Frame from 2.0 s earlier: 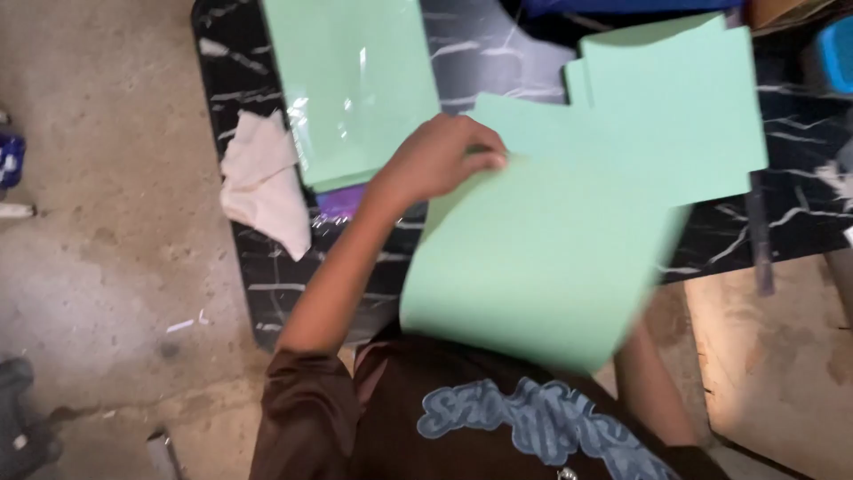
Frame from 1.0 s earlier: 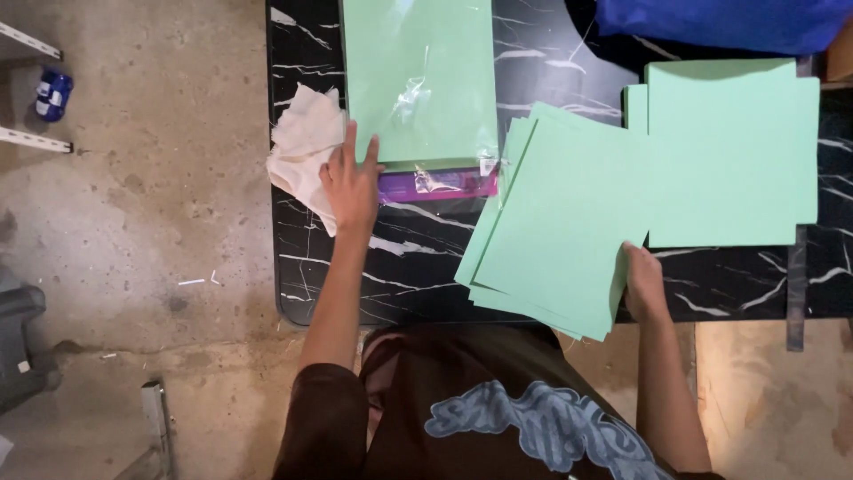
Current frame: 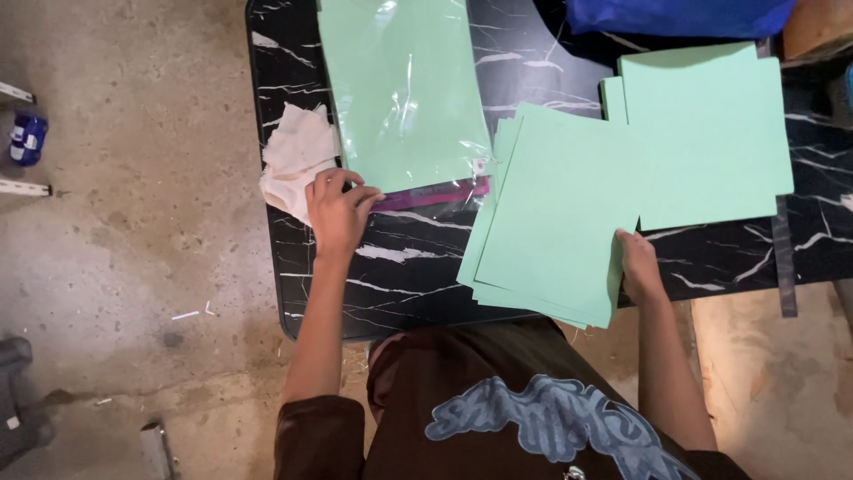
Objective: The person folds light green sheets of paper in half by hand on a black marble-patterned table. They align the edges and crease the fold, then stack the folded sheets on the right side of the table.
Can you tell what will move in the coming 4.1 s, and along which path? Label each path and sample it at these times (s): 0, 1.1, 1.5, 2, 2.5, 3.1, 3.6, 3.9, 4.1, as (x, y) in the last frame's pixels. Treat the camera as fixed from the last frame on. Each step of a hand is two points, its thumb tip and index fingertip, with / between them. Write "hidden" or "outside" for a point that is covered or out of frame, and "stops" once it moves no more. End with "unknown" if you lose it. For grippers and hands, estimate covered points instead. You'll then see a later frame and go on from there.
stack of light green sheets: (553, 216) (551, 217) (545, 222) (569, 209) (568, 215) (572, 208) (570, 201) (575, 209) (567, 205)
light green paper sheet: (405, 88) (571, 242) (564, 222) (577, 210) (576, 216) (580, 204) (580, 197) hidden hidden
light green paper sheet: hidden hidden hidden (426, 77) (428, 76) (429, 79) (502, 125) (726, 194) (701, 188)
left hand: (380, 197)/(372, 193) (558, 142)/(563, 136) (520, 133)/(522, 120) (422, 178)/(403, 146) (414, 179)/(412, 168) (414, 182)/(415, 164) (476, 246)/(509, 215) (682, 195)/(662, 193) (681, 142)/(665, 144)
right hand: (621, 232)/(610, 234) (617, 233)/(601, 229) (602, 238)/(594, 242) (624, 230)/(621, 234) (623, 234)/(620, 234) (629, 217)/(628, 215) (630, 213)/(625, 213) (624, 218)/(622, 209) (618, 219)/(616, 211)

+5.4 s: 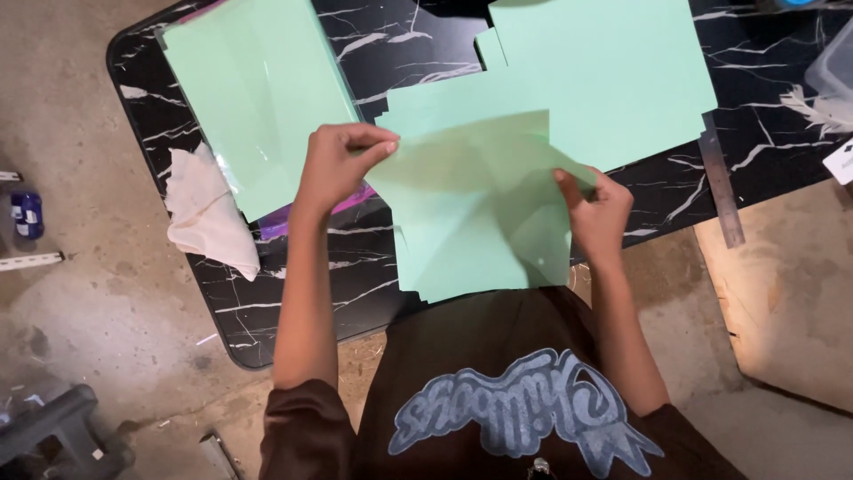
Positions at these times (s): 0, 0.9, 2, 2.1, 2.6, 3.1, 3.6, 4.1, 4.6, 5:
light green paper sheet: (477, 180) (485, 207) (476, 205) (476, 205) hidden hidden hidden hidden hidden hidden
light green paper sheet: hidden (284, 104) (296, 152) (310, 189) (462, 210) (483, 200) (474, 200) stops
light green paper sheet: hidden hidden hidden hidden (252, 135) (286, 118) (288, 111) (284, 109) (295, 142) (197, 299)
left hand: (395, 150)/(395, 143) (312, 206)/(306, 182) (327, 252)/(313, 251) (335, 295)/(326, 289) (278, 184)/(278, 176) (309, 201)/(332, 214) (285, 207)/(299, 211) (287, 199)/(291, 200) (278, 239)/(286, 243) (163, 364)/(177, 366)
right hand: (557, 176)/(560, 169) (529, 153)/(537, 147) (546, 182)/(552, 164) (510, 200)/(511, 177) (522, 196)/(529, 197) (546, 186)/(561, 166) (547, 192)/(560, 172) (546, 195)/(549, 183) (540, 200)/(541, 187) (509, 206)/(506, 194)

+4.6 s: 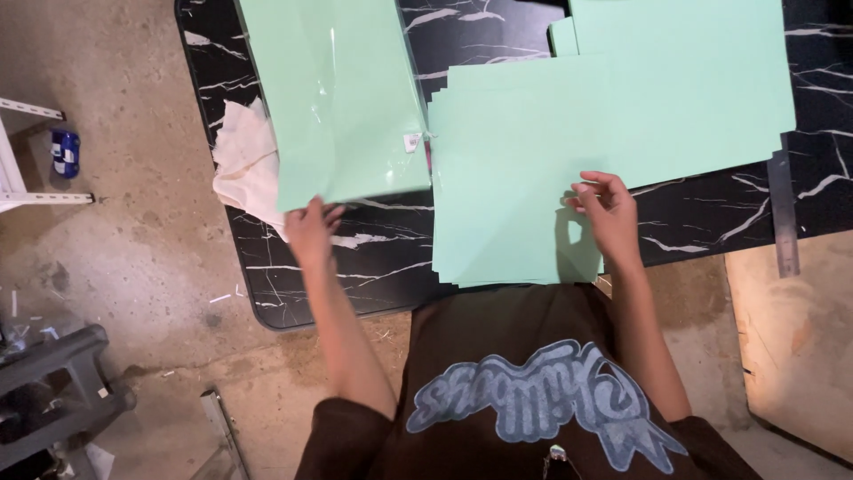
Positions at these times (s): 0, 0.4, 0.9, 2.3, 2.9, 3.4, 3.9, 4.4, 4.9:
stack of light green sheets: (514, 175) (514, 175) (514, 175) (534, 123) (564, 163) (558, 169) (554, 143) (544, 149) (555, 166)
light green paper sheet: (344, 104) (251, 225) (510, 182) hidden hidden hidden hidden hidden hidden
left hand: (314, 199)/(321, 204) (211, 284)/(222, 290) (553, 271)/(541, 260) (457, 204)/(451, 181) (455, 192)/(451, 178) (457, 198)/(441, 164) (444, 168)/(446, 150) (461, 191)/(459, 175) (366, 157)/(420, 136)
right hand: (582, 187)/(583, 175) (552, 187)/(549, 177) (567, 223)/(589, 165) (580, 195)/(591, 170) (588, 192)/(590, 180) (593, 201)/(605, 170) (615, 168)/(614, 163) (592, 178)/(601, 157) (674, 155)/(651, 134)

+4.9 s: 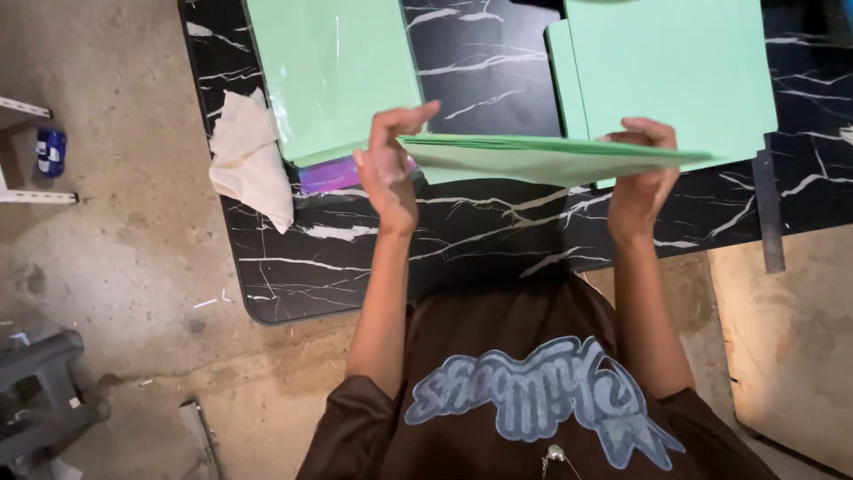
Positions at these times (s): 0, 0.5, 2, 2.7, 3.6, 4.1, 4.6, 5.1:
stack of light green sheets: (540, 157) (553, 138) (549, 173) (528, 161) (527, 153) (522, 156) (497, 141) (496, 176)
left hand: (361, 145)/(411, 128) (431, 152)/(466, 121) (485, 175)/(474, 159) (428, 162)/(421, 146) (436, 164)/(440, 153) (447, 170)/(438, 160) (445, 188)/(431, 191) (439, 193)/(416, 171)
right hand: (648, 144)/(627, 129) (636, 167)/(624, 138) (750, 141)/(701, 167) (658, 164)/(623, 154) (573, 169)/(575, 160) (553, 171)/(576, 145) (533, 195)/(540, 190) (530, 248)/(533, 241)

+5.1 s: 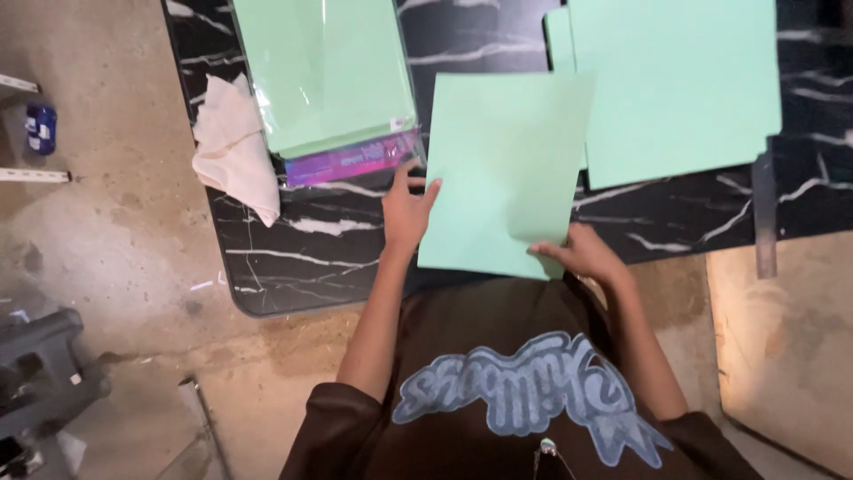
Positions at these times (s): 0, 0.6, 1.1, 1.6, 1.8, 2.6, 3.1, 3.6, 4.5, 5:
stack of light green sheets: (504, 173) (509, 177) (496, 194) (444, 179) (451, 180) (450, 182) (447, 193) (447, 195) (445, 189) (453, 181)
left hand: (443, 188)/(421, 163) (452, 168)/(439, 159) (443, 179)/(439, 163) (395, 156)/(380, 136) (399, 154)/(395, 131) (396, 166)/(388, 152) (396, 136)/(378, 127) (390, 135)/(380, 122) (407, 139)/(382, 128) (409, 153)/(411, 148)
right hand: (535, 249)/(538, 241) (560, 246)/(583, 229) (509, 123)/(518, 87) (456, 124)/(454, 86) (447, 124)/(444, 82) (447, 124)/(453, 95) (459, 196)/(444, 185) (467, 182)/(458, 170) (452, 176)/(447, 164) (445, 154)/(442, 141)

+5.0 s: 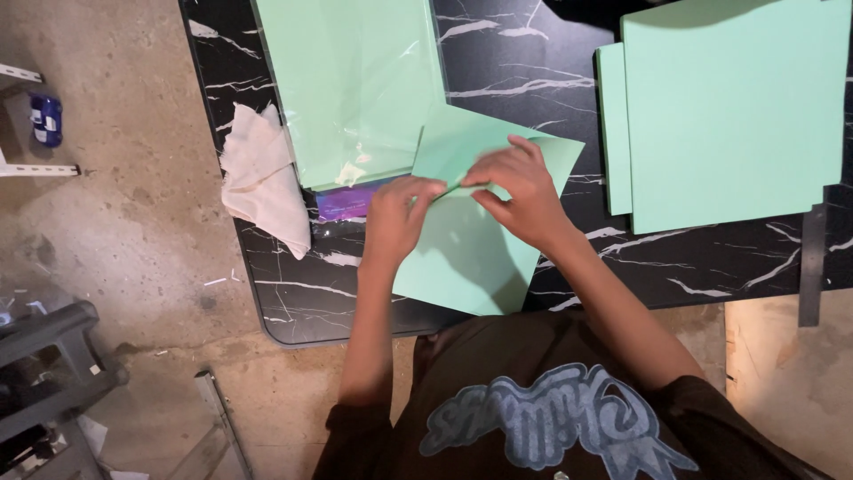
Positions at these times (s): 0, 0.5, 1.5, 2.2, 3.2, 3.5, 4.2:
left hand: (434, 186)/(436, 179) (427, 136)/(415, 133) (424, 145)/(414, 129) (414, 177)/(412, 111) (415, 169)/(403, 117) (423, 178)/(408, 122) (430, 179)/(422, 140)
right hand: (474, 194)/(472, 183) (487, 212)/(480, 199) (483, 201)/(480, 188) (449, 166)/(435, 140) (453, 167)/(441, 130) (456, 172)/(452, 163) (460, 172)/(457, 128)

